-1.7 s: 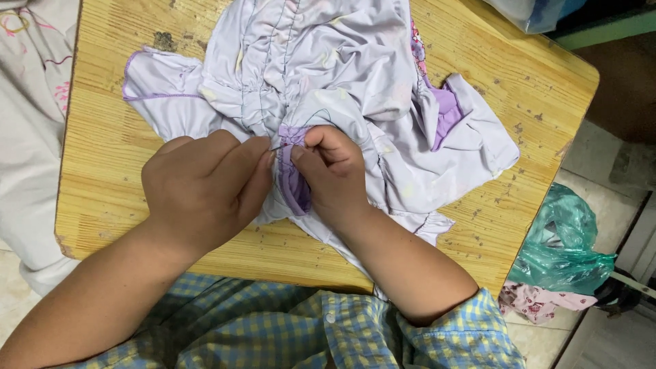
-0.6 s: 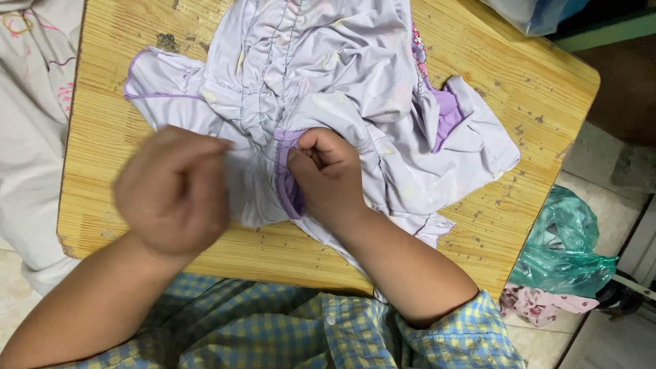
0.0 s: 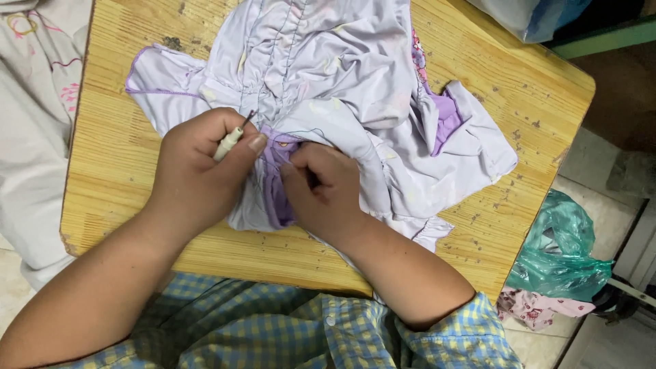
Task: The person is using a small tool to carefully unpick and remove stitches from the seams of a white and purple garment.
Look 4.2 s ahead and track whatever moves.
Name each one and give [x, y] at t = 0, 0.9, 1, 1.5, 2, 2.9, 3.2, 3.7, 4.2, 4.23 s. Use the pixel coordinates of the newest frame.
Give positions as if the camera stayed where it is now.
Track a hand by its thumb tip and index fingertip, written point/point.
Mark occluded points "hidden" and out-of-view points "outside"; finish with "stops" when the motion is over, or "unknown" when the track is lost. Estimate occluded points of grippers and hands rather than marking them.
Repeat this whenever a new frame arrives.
white and purple garment: [330, 118] [332, 116] [331, 113] [338, 113] [339, 112] [335, 112] [337, 113] [335, 104] [335, 112] [335, 111]
white-handled seam ripper: [232, 139] [249, 156] [242, 147] [284, 158] [284, 159] [255, 158] [239, 173] [241, 164] [243, 157] [239, 155]
left hand: [261, 138]/[255, 152] [252, 162]/[262, 140] [251, 152]/[259, 134] [279, 160]/[286, 151] [279, 158]/[288, 151] [277, 155]/[288, 151] [273, 171]/[286, 167] [191, 187]/[203, 181] [276, 157]/[273, 153] [273, 155]/[271, 151]
right hand: [289, 164]/[297, 183] [306, 146]/[309, 152] [314, 147]/[313, 156] [316, 144]/[315, 151] [316, 143]/[314, 150] [307, 154]/[306, 148] [300, 156]/[304, 149] [299, 141]/[305, 147] [299, 154]/[303, 153] [302, 148]/[304, 149]

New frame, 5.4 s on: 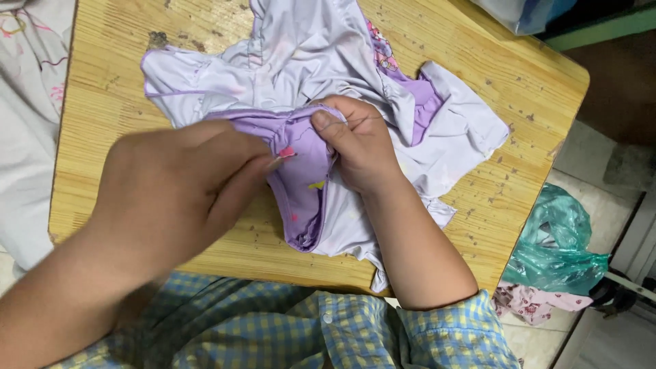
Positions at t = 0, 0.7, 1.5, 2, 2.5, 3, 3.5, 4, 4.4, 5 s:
white-handled seam ripper: [273, 161] [254, 149] [224, 144] [226, 165] [227, 184] [206, 178] [255, 158] [270, 142] [273, 148] [235, 128]
left hand: [268, 158]/[261, 163] [282, 144]/[275, 152] [271, 149]/[270, 156] [242, 143]/[247, 151] [270, 174]/[255, 176] [253, 165]/[249, 175] [259, 159]/[254, 152] [271, 130]/[267, 132] [279, 140]/[272, 139] [266, 139]/[270, 132]
right hand: [315, 115]/[314, 128] [313, 115]/[308, 124] [311, 117]/[305, 122] [290, 154]/[297, 147] [303, 125]/[303, 124] [317, 108]/[321, 112] [316, 117]/[332, 124] [315, 120]/[329, 127] [313, 121]/[326, 126] [294, 144]/[299, 122]

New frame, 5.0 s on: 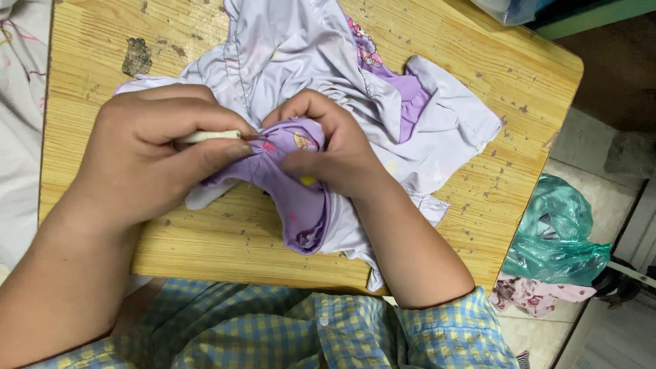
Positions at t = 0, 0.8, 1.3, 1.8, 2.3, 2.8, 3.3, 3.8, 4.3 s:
white-handled seam ripper: [217, 136] [225, 170] [212, 178] [183, 177] [234, 152] [240, 153] [243, 153] [225, 185] hidden
left hand: [250, 147]/[253, 139] [253, 160]/[245, 166] [247, 170]/[245, 176] [211, 168]/[212, 160] [213, 134]/[229, 135] [218, 139]/[233, 138] [221, 135]/[240, 141] [226, 182]/[235, 174] [191, 212]/[204, 204]
right hand: [280, 150]/[285, 127] [283, 128]/[287, 123] [301, 115]/[301, 106] [293, 120]/[287, 122] [295, 121]/[289, 122] [294, 121]/[289, 122] [293, 120]/[289, 122] [285, 119]/[278, 122] [287, 111]/[282, 115]

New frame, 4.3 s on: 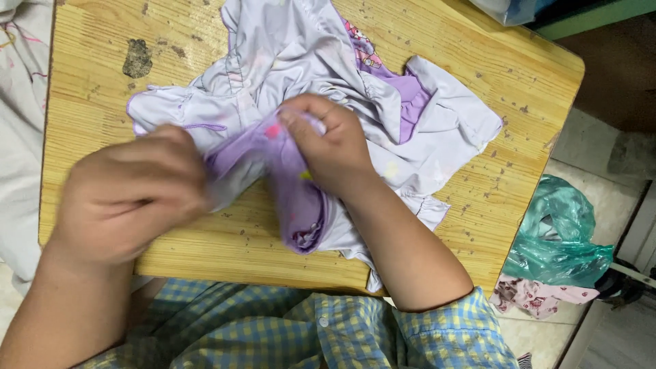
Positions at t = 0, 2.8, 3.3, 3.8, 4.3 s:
white and purple garment: [318, 100] [335, 111] [336, 107] [342, 103] [348, 100]
right hand: [287, 112]/[282, 116] [295, 110]/[286, 113] [293, 110]/[282, 112] [312, 92]/[306, 99] [340, 77]/[330, 77]

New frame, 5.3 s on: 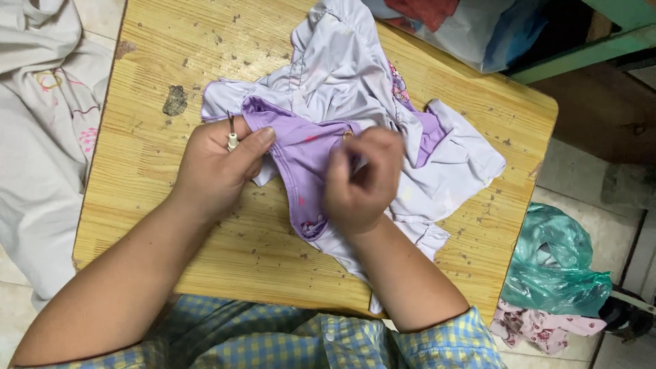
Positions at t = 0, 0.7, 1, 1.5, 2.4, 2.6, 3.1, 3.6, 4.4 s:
white and purple garment: [348, 128] [352, 128] [352, 131] [303, 126] [315, 117] [317, 103] [305, 93] [310, 87] [303, 97]
white-handled seam ripper: [233, 138] [239, 140] [192, 132] [219, 183] [261, 261] [240, 141] [212, 117] [242, 139] [283, 158]
left hand: [272, 134]/[271, 153] [274, 128]/[257, 171] [234, 115]/[228, 158] [235, 228]/[221, 275] [297, 254]/[297, 266] [271, 139]/[274, 140] [237, 98]/[244, 88] [255, 134]/[266, 117] [265, 166]/[281, 156]
right hand: [338, 143]/[344, 142] [269, 187]/[291, 142] [268, 209]/[301, 171] [309, 193]/[305, 162] [302, 161]/[306, 145] [309, 140]/[300, 135] [308, 133]/[294, 119] [300, 153]/[291, 145] [322, 141]/[301, 123]

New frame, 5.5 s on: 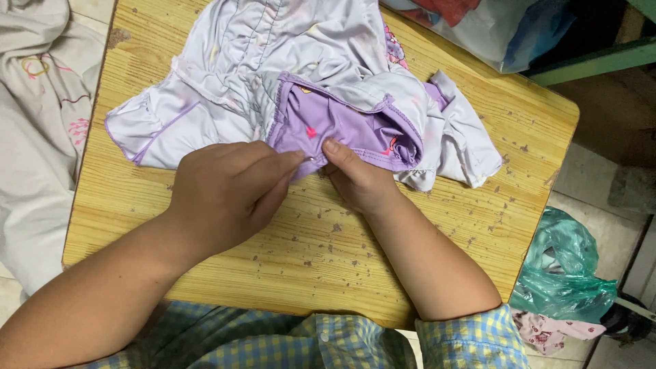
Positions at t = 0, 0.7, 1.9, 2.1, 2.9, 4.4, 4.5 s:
left hand: [286, 168]/[299, 161] [284, 163]/[293, 160] [285, 176]/[298, 173] [285, 174]/[297, 172] [293, 169]/[284, 185] [285, 176]/[297, 175] [285, 177]/[297, 174]
right hand: [322, 142]/[306, 115] [321, 139]/[302, 112] [317, 135]/[304, 151] [316, 133]/[304, 131] [314, 133]/[302, 128] [314, 129]/[313, 173] [314, 129]/[316, 175]

